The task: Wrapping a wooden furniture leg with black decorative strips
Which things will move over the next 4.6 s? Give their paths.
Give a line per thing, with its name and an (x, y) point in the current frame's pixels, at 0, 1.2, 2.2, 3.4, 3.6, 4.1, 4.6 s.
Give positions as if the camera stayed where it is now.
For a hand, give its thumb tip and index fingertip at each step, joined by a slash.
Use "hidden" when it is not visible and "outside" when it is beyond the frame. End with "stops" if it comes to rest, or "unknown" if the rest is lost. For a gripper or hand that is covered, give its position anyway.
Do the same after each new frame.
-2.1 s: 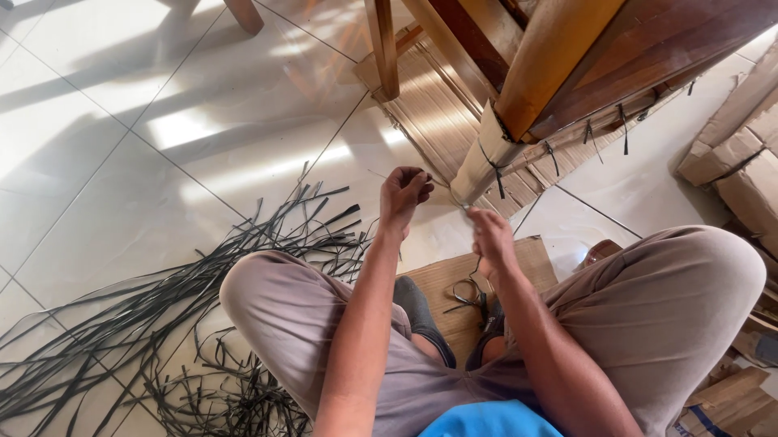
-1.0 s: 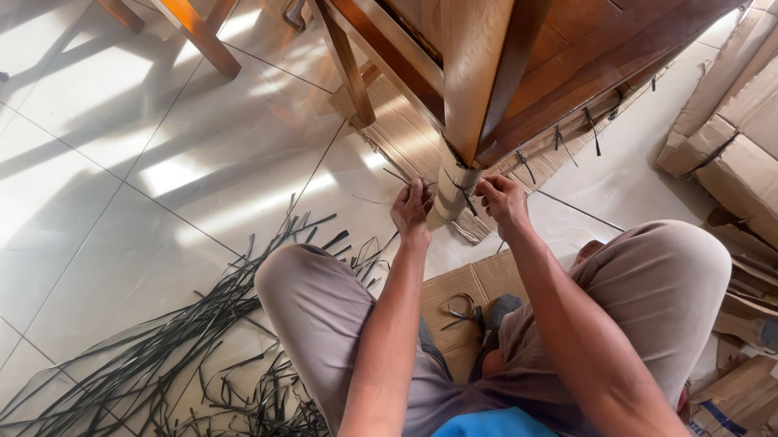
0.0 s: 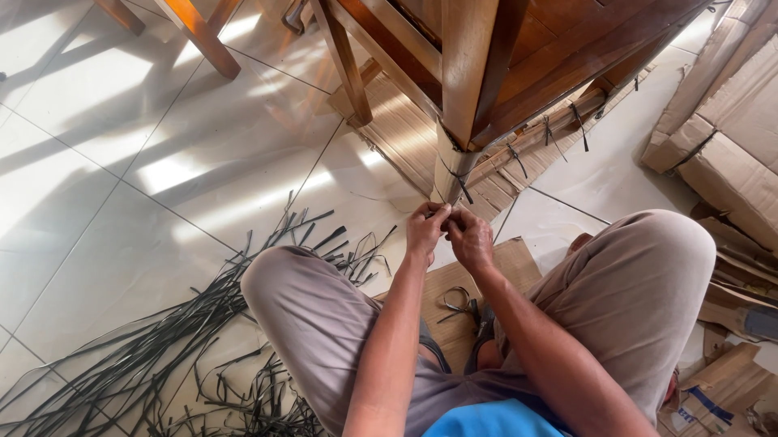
left hand: (449, 204)/(447, 208) (448, 219)/(448, 212) (430, 193)/(444, 201) (444, 208)/(443, 205) (441, 202)/(439, 203) (429, 179)/(428, 186) (428, 185)/(432, 189)
right hand: (447, 224)/(444, 220) (449, 207)/(452, 208) (448, 207)/(449, 206) (449, 207)/(450, 205) (449, 208)/(454, 201) (455, 209)/(456, 208) (459, 212)/(458, 211)

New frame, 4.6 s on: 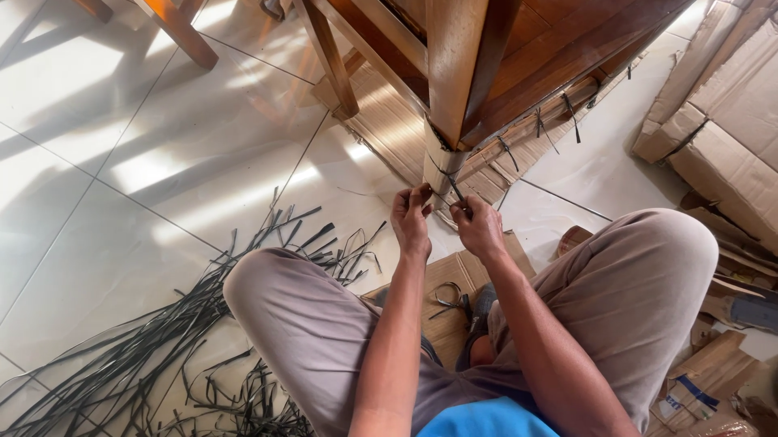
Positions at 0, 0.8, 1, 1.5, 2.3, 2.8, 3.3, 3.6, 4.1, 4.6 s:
left hand: (420, 186)/(424, 190) (426, 204)/(430, 208) (415, 198)/(427, 201) (432, 193)/(432, 199) (431, 197)/(435, 208) (430, 197)/(432, 206) (430, 195)/(432, 203) stops
right hand: (452, 213)/(451, 212) (436, 208)/(433, 200) stops

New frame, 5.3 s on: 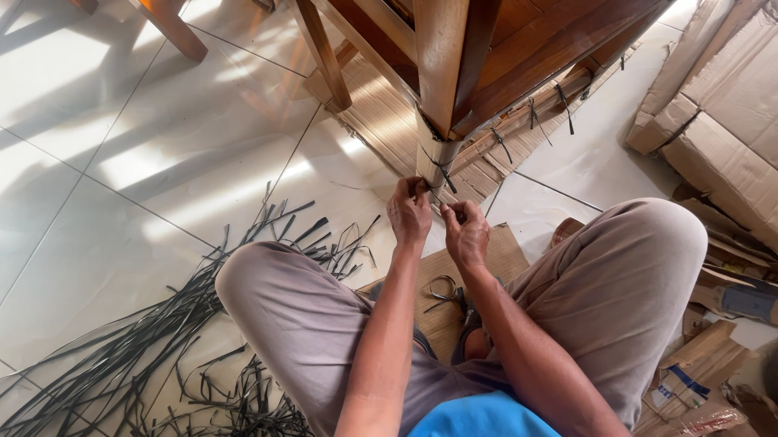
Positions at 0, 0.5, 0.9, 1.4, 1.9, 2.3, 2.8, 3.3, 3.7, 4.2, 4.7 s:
black plastic strip: (363, 249) (363, 249) (363, 249) (363, 249) (338, 259) (326, 252) (352, 245) (412, 225) (424, 220) (426, 224) (451, 176)
left hand: (421, 184)/(423, 185) (423, 177)/(422, 180) (437, 198)/(429, 192) (397, 224)/(397, 217) (349, 265)/(350, 261) (342, 233)/(338, 231) (379, 223)/(374, 219) (411, 209)/(410, 211) (420, 205)/(419, 209) (409, 200)/(410, 204) (415, 171)/(414, 174)
right hand: (442, 209)/(447, 211) (439, 215)/(444, 214) (428, 230)/(432, 228) (423, 248)/(424, 244) (399, 261)/(399, 259) (393, 257)/(393, 258) (382, 246)/(380, 242) (432, 231)/(435, 238) (434, 231)/(437, 239) (440, 230)/(441, 238) (507, 195)/(504, 198)

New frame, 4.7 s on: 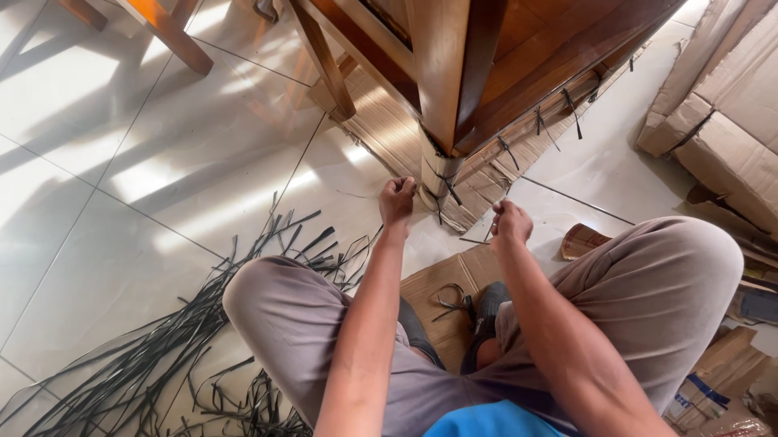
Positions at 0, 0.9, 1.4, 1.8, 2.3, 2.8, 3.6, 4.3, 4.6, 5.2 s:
black plastic strip: (445, 192) (446, 167) (429, 178) (430, 206) (434, 227) (434, 231) (428, 230) (422, 225) (420, 229) (416, 232)
left hand: (414, 179)/(413, 182) (422, 152)/(431, 165) (409, 188)/(410, 188) (421, 212)/(418, 213) (443, 219)/(441, 222) (443, 228)/(438, 228) (433, 238)/(430, 230) (423, 221)/(427, 222) (426, 221)/(428, 222) (428, 233)/(423, 226)
right hand: (508, 200)/(505, 204) (453, 179)/(451, 182) (449, 189)/(451, 188) (444, 212)/(443, 210) (445, 236)/(437, 233) (444, 229)/(442, 224) (440, 228)/(434, 223) (436, 227)/(434, 229) (431, 228)/(433, 223) (432, 233)/(434, 231)

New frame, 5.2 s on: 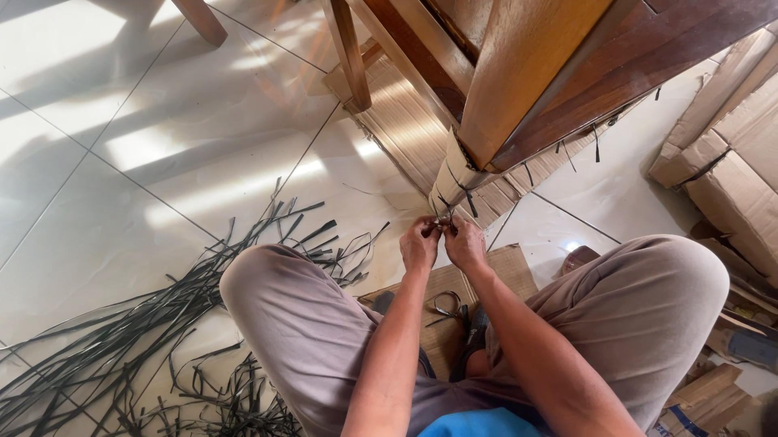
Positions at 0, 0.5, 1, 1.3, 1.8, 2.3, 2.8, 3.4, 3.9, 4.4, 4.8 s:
left hand: (440, 227)/(436, 220) (431, 220)/(428, 223) (427, 200)/(426, 203) (426, 203)/(425, 198) (426, 213)/(433, 211) (433, 215)/(432, 218) (435, 210)/(434, 210) (432, 211)/(433, 213) (434, 212)/(433, 213) (432, 211)/(432, 213) (425, 220)/(435, 214)
right hand: (444, 227)/(445, 226) (446, 227)/(451, 222) (450, 228)/(452, 228) (449, 226)/(449, 227) (442, 219)/(438, 208) (437, 214)/(434, 209) (436, 214)/(439, 213) (441, 214)/(445, 215) (439, 215)/(445, 214) (438, 218)/(439, 216) (434, 219)/(438, 217)

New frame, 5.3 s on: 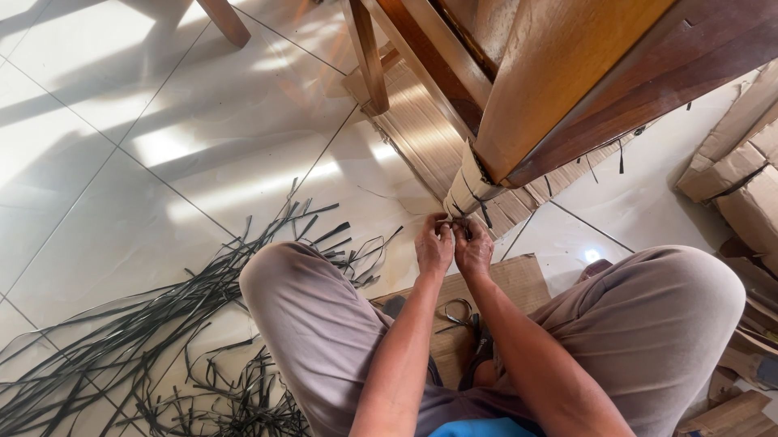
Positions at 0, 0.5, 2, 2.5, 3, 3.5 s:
left hand: (443, 224)/(447, 215) (450, 224)/(450, 223) (442, 208)/(440, 215) (443, 212)/(446, 217) (456, 220)/(456, 222) (450, 196)/(446, 195)
right hand: (454, 225)/(458, 225) (454, 225)/(457, 225) (461, 235)/(462, 232) (455, 231)/(458, 233) (456, 237)/(457, 239) (492, 214)/(489, 196)

